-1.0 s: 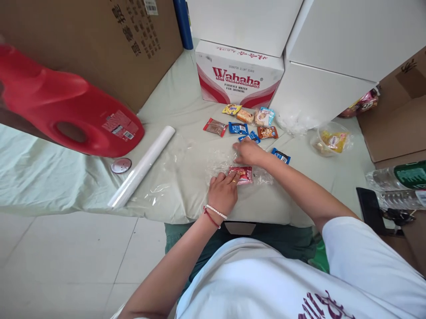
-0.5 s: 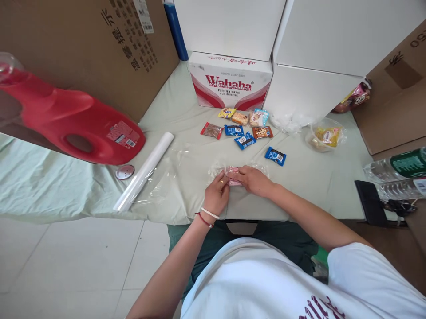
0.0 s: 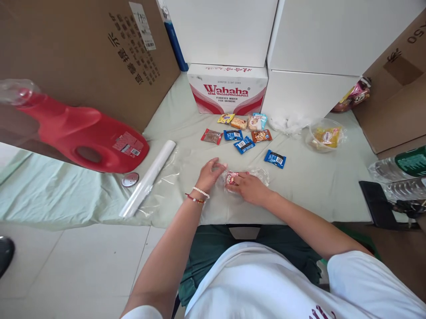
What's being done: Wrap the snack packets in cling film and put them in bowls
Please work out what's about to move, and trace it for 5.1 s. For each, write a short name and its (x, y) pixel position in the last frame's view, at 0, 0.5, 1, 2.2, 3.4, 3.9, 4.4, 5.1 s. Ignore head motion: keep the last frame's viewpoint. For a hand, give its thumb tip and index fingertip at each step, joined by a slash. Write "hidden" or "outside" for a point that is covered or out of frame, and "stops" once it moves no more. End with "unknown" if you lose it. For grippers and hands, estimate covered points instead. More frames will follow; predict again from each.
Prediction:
pink-red snack packet: (232, 180) (235, 181) (245, 180) hidden (314, 128) (319, 133) (324, 138) hidden
clear cling film sheet: (238, 179) (237, 181) (253, 181) (227, 182) (313, 129) (319, 134) (324, 138) hidden
left hand: (223, 165)/(222, 162) (218, 181)/(210, 183) (237, 180)/(239, 180) (229, 205)/(239, 196) (209, 195)/(214, 193) stops
right hand: (236, 189)/(225, 186) (237, 189)/(225, 187) (241, 197)/(233, 194) (222, 178)/(225, 176) (312, 128)/(315, 127) (316, 135)/(319, 132) (340, 144)/(337, 142) (307, 139)/(299, 138)

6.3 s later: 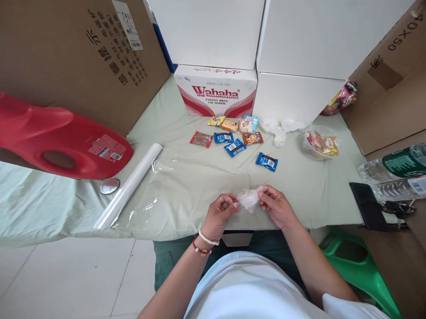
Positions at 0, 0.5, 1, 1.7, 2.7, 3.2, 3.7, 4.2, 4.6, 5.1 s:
clear cling film sheet: (249, 199) (246, 203) (251, 199) (247, 192) (240, 207) (241, 203) (242, 203) (248, 203) (242, 197) (243, 197)
left hand: (239, 204)/(232, 206) (242, 202)/(236, 205) (225, 200)/(219, 189) (236, 204)/(228, 205) (233, 196)/(231, 200) (222, 206)/(217, 192) (223, 183)/(225, 195) (223, 187)/(230, 192) (213, 181)/(215, 187) (226, 192)/(225, 180)
right hand: (259, 192)/(258, 195) (257, 194)/(252, 194) (282, 189)/(278, 187) (271, 192)/(266, 197) (250, 207)/(242, 198) (259, 194)/(256, 190) (259, 194)/(258, 195) (247, 182)/(248, 178) (260, 171)/(260, 174) (260, 169)/(257, 169)

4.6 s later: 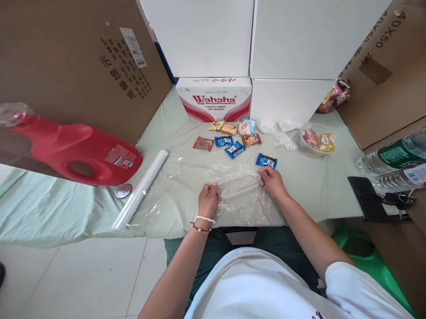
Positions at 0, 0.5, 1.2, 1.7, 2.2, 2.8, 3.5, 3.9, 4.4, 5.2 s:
clear cling film sheet: (242, 195) (244, 194) (238, 191) (237, 194) (237, 194) (237, 194) (237, 194) (237, 194) (232, 200) (230, 184)
pale peach snack packet: (245, 128) (245, 128) (245, 128) (243, 128) (233, 161) (236, 190) (249, 183) (227, 193) (232, 190) (232, 190)
left hand: (215, 182)/(217, 187) (228, 191)/(227, 180) (222, 197)/(216, 182) (219, 196)/(217, 183) (221, 196)/(217, 182) (223, 198)/(215, 181) (219, 196)/(213, 182) (218, 196)/(212, 182) (208, 199)/(207, 188) (205, 184)/(203, 182)
right hand: (258, 170)/(259, 173) (258, 168)/(256, 168) (254, 176)/(252, 169) (246, 130)/(249, 131) (239, 170)/(238, 174) (240, 196)/(232, 184) (251, 187)/(247, 176) (230, 197)/(223, 186) (259, 220)/(254, 217) (256, 174)/(255, 176)

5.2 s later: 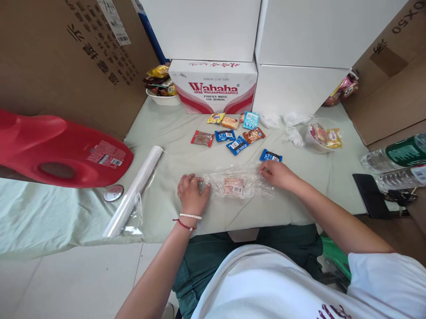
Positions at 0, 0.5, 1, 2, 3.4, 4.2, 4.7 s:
clear cling film sheet: (234, 183) (232, 180) (233, 185) (248, 186) (328, 127) (325, 131) (325, 131)
pale peach snack packet: (234, 186) (234, 185) (230, 181) (237, 182) (327, 128) (326, 132) (326, 132)
clear cling film sheet: (294, 135) (294, 135) (294, 135) (294, 135) (294, 135) (273, 144) (245, 193)
left hand: (207, 184)/(204, 181) (223, 211)/(233, 198) (212, 204)/(222, 196) (243, 201)/(248, 188) (215, 205)/(217, 202) (216, 208)/(217, 207) (241, 199)/(240, 199)
right hand: (262, 172)/(260, 174) (239, 166)/(236, 160) (237, 196)/(221, 194) (259, 184)/(258, 185) (330, 124)/(335, 123) (281, 152)/(275, 150) (258, 200)/(254, 191)

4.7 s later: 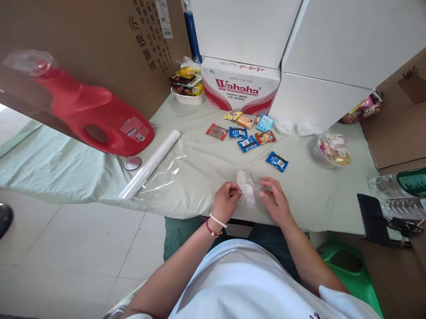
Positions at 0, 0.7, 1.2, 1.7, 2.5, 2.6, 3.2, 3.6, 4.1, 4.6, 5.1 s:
clear cling film sheet: (246, 189) (259, 190) (258, 195) (255, 194) (248, 201) (248, 201) (237, 179) (241, 175) (245, 186) (244, 191) (244, 191)
left hand: (242, 192)/(241, 192) (234, 201)/(231, 203) (249, 194)/(244, 197) (248, 196)/(244, 197) (230, 182)/(227, 188) (227, 181)/(224, 186) (211, 175)/(212, 177) (214, 180)/(223, 167) (222, 180)/(217, 185) (220, 189)/(227, 172) (229, 189)/(229, 171)
right hand: (257, 197)/(255, 188) (266, 183)/(265, 185) (263, 189)/(264, 190) (261, 193)/(260, 190) (267, 197)/(264, 191) (269, 196)/(266, 190) (255, 178)/(259, 169) (257, 178)/(258, 172) (269, 189)/(270, 186) (276, 158)/(274, 157) (266, 137)/(265, 132)

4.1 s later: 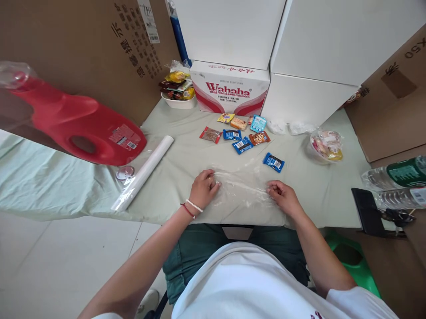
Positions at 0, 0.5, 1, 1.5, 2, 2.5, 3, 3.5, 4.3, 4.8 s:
brown snack packet: (259, 138) (259, 138) (263, 139) (260, 173) (257, 164) (239, 182) (235, 188) (232, 187) stops
cream and red snack packet: (250, 121) (250, 121) (250, 121) (250, 121) (250, 121) (250, 121) (250, 121) (249, 120) (237, 188) (236, 189)
left hand: (218, 183)/(213, 189) (217, 193)/(223, 175) (226, 191)/(225, 173) (228, 195)/(222, 170) (226, 201)/(222, 172) (226, 201)/(222, 174) (223, 200)/(216, 176) stops
right hand: (266, 189)/(267, 186) (271, 157)/(269, 156) (259, 137)/(258, 132) (256, 170)/(257, 173) (254, 160)/(247, 159) (242, 191)/(236, 176) (239, 196)/(233, 183) (248, 124)/(249, 118) (239, 195)/(234, 184) (240, 198)/(234, 182)

